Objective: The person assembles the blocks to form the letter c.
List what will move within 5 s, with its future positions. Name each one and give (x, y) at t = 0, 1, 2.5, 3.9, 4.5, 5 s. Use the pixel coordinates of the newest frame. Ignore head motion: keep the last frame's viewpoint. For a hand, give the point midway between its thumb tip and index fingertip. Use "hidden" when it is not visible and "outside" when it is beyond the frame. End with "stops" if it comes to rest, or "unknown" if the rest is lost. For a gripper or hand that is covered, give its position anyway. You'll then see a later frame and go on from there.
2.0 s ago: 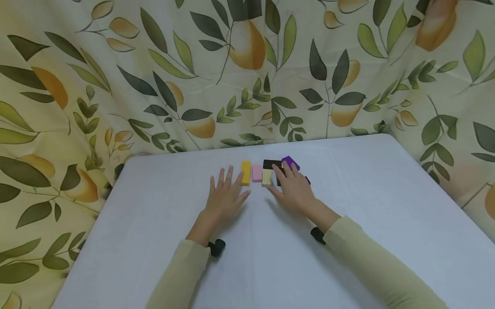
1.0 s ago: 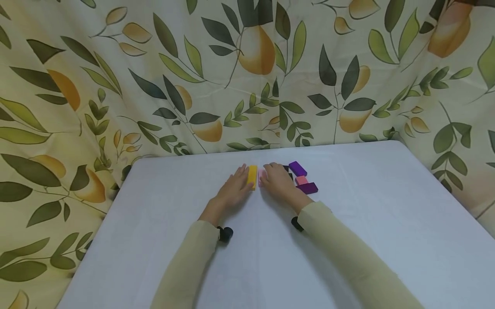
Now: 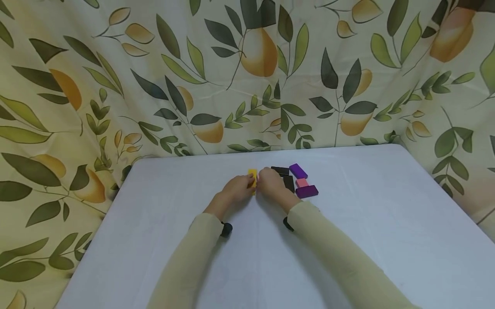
yellow block: (253, 178) (249, 191) (252, 219) (253, 229) stops
light pink block: hidden (257, 196) (271, 221) (269, 221) (267, 218) (264, 215)
left hand: (264, 185) (260, 204) (265, 228) (265, 238) stops
right hand: (270, 183) (268, 200) (281, 229) (278, 221) (276, 218) (272, 214)

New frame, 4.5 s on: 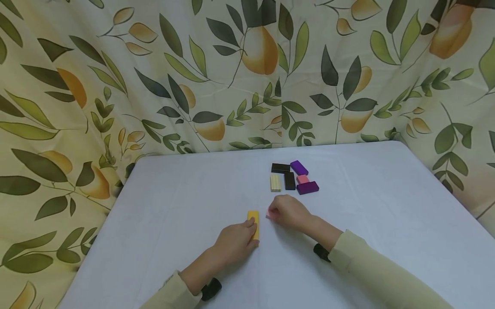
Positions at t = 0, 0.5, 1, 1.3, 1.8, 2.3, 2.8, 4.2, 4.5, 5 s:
light pink block: (268, 214) (265, 211) (259, 208) (256, 207) (255, 207) (254, 207) (254, 208) (260, 202) stops
right hand: (277, 214) (273, 210) (267, 207) (264, 206) (262, 206) (262, 207) (261, 207) (308, 189) stops

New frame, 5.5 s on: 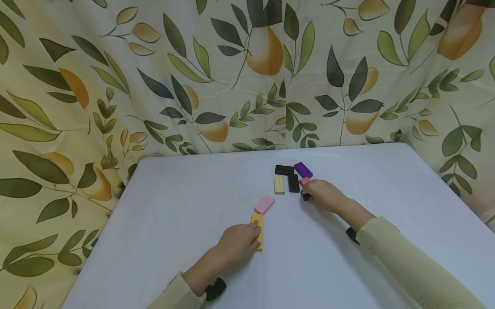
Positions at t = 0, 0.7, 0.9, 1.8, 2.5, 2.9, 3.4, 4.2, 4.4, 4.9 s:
dark purple block: (306, 196) (307, 207) (306, 214) (292, 239) (277, 252) (270, 256) (266, 256) (263, 257) stops
right hand: (314, 199) (312, 210) (310, 216) (297, 240) (281, 255) (275, 259) (270, 260) stops

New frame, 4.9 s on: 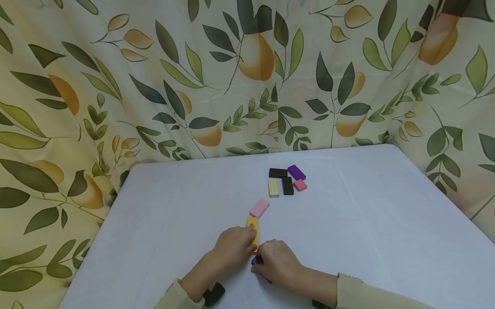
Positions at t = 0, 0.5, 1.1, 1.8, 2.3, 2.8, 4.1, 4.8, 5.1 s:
dark purple block: (258, 260) (257, 260) (257, 260) (258, 260) (263, 269) stops
left hand: (263, 244) (263, 244) (263, 244) (261, 241) (262, 239) (265, 233) (269, 209) stops
right hand: (264, 265) (263, 266) (264, 266) (265, 267) (265, 257) (281, 229) (288, 190) (285, 188) (284, 191)

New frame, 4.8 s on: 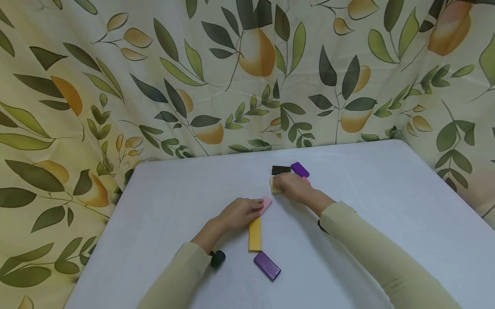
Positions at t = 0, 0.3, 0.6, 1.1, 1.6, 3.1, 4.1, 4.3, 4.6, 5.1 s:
right hand: (287, 186) (287, 189) (287, 191) (287, 194) (286, 194) stops

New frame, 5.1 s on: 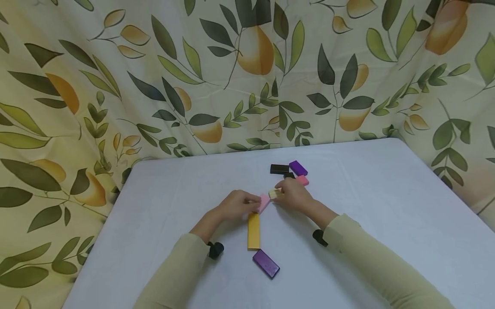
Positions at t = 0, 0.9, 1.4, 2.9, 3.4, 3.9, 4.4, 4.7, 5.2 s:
black block: (288, 176) (288, 176) (291, 182) (311, 214) (310, 236) (306, 245) (298, 256) (295, 263) (293, 269)
left hand: (269, 202) (276, 258) (281, 274) stops
right hand: (282, 195) (301, 189) (303, 191) (313, 212) (312, 233) (307, 244) (299, 258) (296, 266) (293, 272)

